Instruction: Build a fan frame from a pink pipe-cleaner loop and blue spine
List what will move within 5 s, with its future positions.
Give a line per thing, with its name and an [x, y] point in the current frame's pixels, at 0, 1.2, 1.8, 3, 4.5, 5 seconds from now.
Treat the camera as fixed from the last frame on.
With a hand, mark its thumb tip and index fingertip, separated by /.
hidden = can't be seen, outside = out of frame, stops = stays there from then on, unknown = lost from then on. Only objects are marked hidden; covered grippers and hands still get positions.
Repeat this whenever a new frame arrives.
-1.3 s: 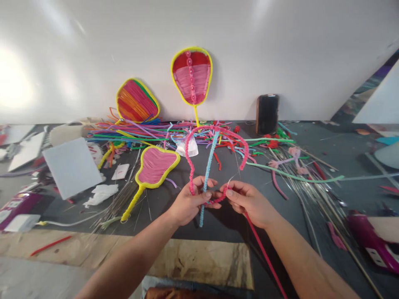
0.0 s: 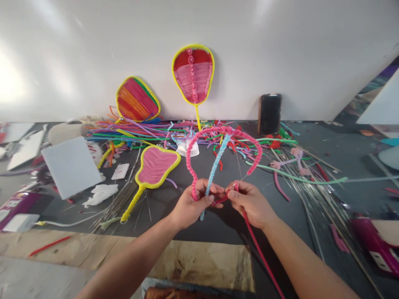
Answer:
pink pipe-cleaner loop with blue spine: [219, 164] [213, 164] [214, 165] [188, 158] [204, 162] [210, 160]
long dark pink pipe cleaner: [261, 252] [263, 252] [271, 255] [269, 250] [266, 199] [266, 199]
left hand: [216, 198]/[215, 193] [215, 193]/[212, 188] [216, 193]/[213, 189] [199, 178]/[193, 173] [207, 188]/[204, 180] [210, 187]/[208, 181]
right hand: [228, 191]/[229, 194] [228, 185]/[227, 185] [230, 188]/[222, 175] [236, 182]/[229, 174] [222, 181]/[218, 180] [224, 181]/[222, 184]

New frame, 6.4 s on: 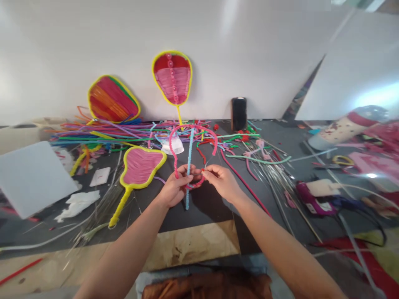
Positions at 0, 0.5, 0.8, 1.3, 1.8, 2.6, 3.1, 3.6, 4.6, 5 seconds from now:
pink pipe-cleaner loop with blue spine: [192, 156] [201, 159] [197, 157] [204, 153] [204, 154] [201, 158] [215, 160] [214, 168] stops
red pipe cleaner: hidden [211, 175] [207, 172] [209, 174] [213, 179] [208, 181] [205, 178] stops
left hand: [194, 177]/[194, 169] [188, 168]/[186, 159] [179, 172]/[175, 167] [198, 179]/[203, 175] [189, 184]/[191, 174] [196, 179]/[201, 178] [203, 185]/[207, 177] [202, 183]/[209, 177] [198, 180]/[204, 177] [199, 179]/[203, 178]
right hand: [204, 172]/[204, 177] [211, 176]/[210, 180] [207, 175]/[207, 180] [209, 173]/[208, 177] [209, 173]/[207, 178] [209, 180]/[208, 185] [207, 179]/[202, 181] [207, 178]/[204, 183] [207, 184]/[201, 184] [206, 184]/[201, 185]

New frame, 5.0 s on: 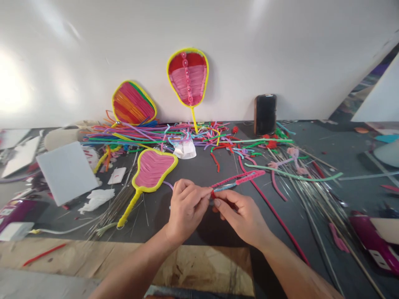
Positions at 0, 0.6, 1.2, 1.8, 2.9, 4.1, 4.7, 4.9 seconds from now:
pink pipe-cleaner loop with blue spine: [229, 182] [230, 185] [230, 185] [234, 187] [234, 184] [235, 190] stops
red pipe cleaner: [213, 195] [215, 198] [243, 215] [234, 176] [220, 179] [216, 192] [212, 194] [212, 195]
left hand: [207, 193]/[212, 192] [207, 193]/[211, 191] [207, 192]/[209, 195] [213, 197]/[214, 199] [209, 194]/[210, 198] [209, 195]/[214, 197] [207, 195]/[210, 199] [210, 196]/[211, 200]
right hand: [215, 201]/[209, 200] [218, 201]/[211, 204] [213, 199]/[212, 191] [218, 190]/[216, 197] [216, 195]/[209, 185] [218, 194]/[211, 196] [218, 196]/[212, 201] [218, 196]/[213, 201]

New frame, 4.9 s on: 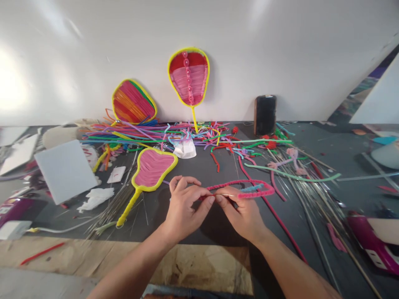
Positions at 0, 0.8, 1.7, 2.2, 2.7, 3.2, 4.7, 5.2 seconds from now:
pink pipe-cleaner loop with blue spine: [236, 190] [243, 195] [234, 187] [231, 187] [225, 187] [228, 188] [231, 207] [222, 184]
red pipe cleaner: [212, 194] hidden [216, 191] [215, 191] [213, 193] [217, 190] [214, 186] [205, 164]
left hand: [210, 196]/[210, 199] [215, 204]/[214, 204] [205, 190]/[206, 192] [203, 188]/[206, 189] [203, 187]/[206, 187] [203, 188]/[206, 188] [207, 202]/[211, 205] [197, 188]/[200, 189]
right hand: [218, 196]/[212, 200] [222, 204]/[220, 202] [223, 194]/[218, 190] [223, 195]/[215, 191] [222, 196]/[216, 192] [225, 191]/[223, 187] [213, 173]/[216, 179] [239, 190]/[230, 188]

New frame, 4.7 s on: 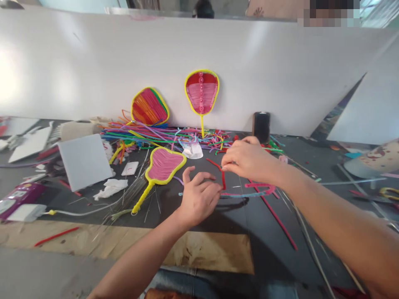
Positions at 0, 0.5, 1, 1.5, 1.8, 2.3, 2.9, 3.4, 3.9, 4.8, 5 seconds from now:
pink pipe-cleaner loop with blue spine: [238, 193] [230, 175] [250, 186] [247, 186] [244, 187] [238, 179] [223, 168] [221, 177] [227, 180] [244, 187] [242, 188]
red pipe cleaner: [224, 176] [216, 158] [233, 175] [233, 179] [225, 185] [225, 184] [225, 180] [226, 179] [222, 166] [229, 169] [227, 175]
left hand: [218, 189]/[221, 191] [209, 178]/[212, 179] [225, 193]/[226, 194] [225, 195]/[225, 205] [223, 192]/[223, 201] [213, 181]/[214, 188] [209, 177]/[210, 185] [215, 187]/[218, 191] [214, 186]/[217, 189] [223, 194]/[224, 200] [226, 194]/[226, 205]
right hand: [223, 166]/[226, 171] [250, 170]/[241, 171] [235, 183]/[226, 179] [233, 186]/[225, 184] [233, 190]/[223, 182] [228, 190]/[222, 182] [235, 185]/[231, 183] [234, 173]/[230, 175] [228, 159]/[225, 159] [233, 185]/[226, 174] [231, 186]/[222, 181]

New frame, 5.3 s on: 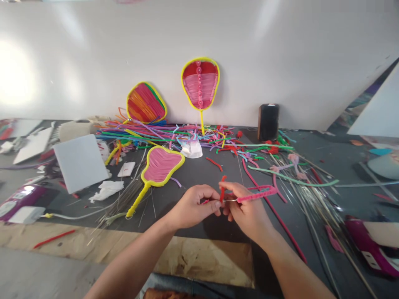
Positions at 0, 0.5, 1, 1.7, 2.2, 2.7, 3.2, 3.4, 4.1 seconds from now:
pink pipe-cleaner loop with blue spine: [241, 196] [241, 190] [240, 185] [232, 187] [232, 185] [233, 185] [227, 186] [224, 178] [217, 172]
left hand: [222, 203]/[221, 212] [214, 192]/[216, 200] [214, 184]/[216, 193] [218, 196]/[216, 202] [220, 199]/[219, 205] [214, 190]/[213, 196] [215, 193]/[214, 200] [214, 191]/[214, 197] [206, 182]/[206, 191]
right hand: [229, 199]/[219, 187] [227, 201]/[219, 196] [232, 199]/[225, 188] [236, 191]/[227, 189] [239, 192]/[227, 188] [235, 195]/[224, 193] [235, 194]/[225, 187] [229, 196]/[221, 189] [231, 197]/[223, 195]

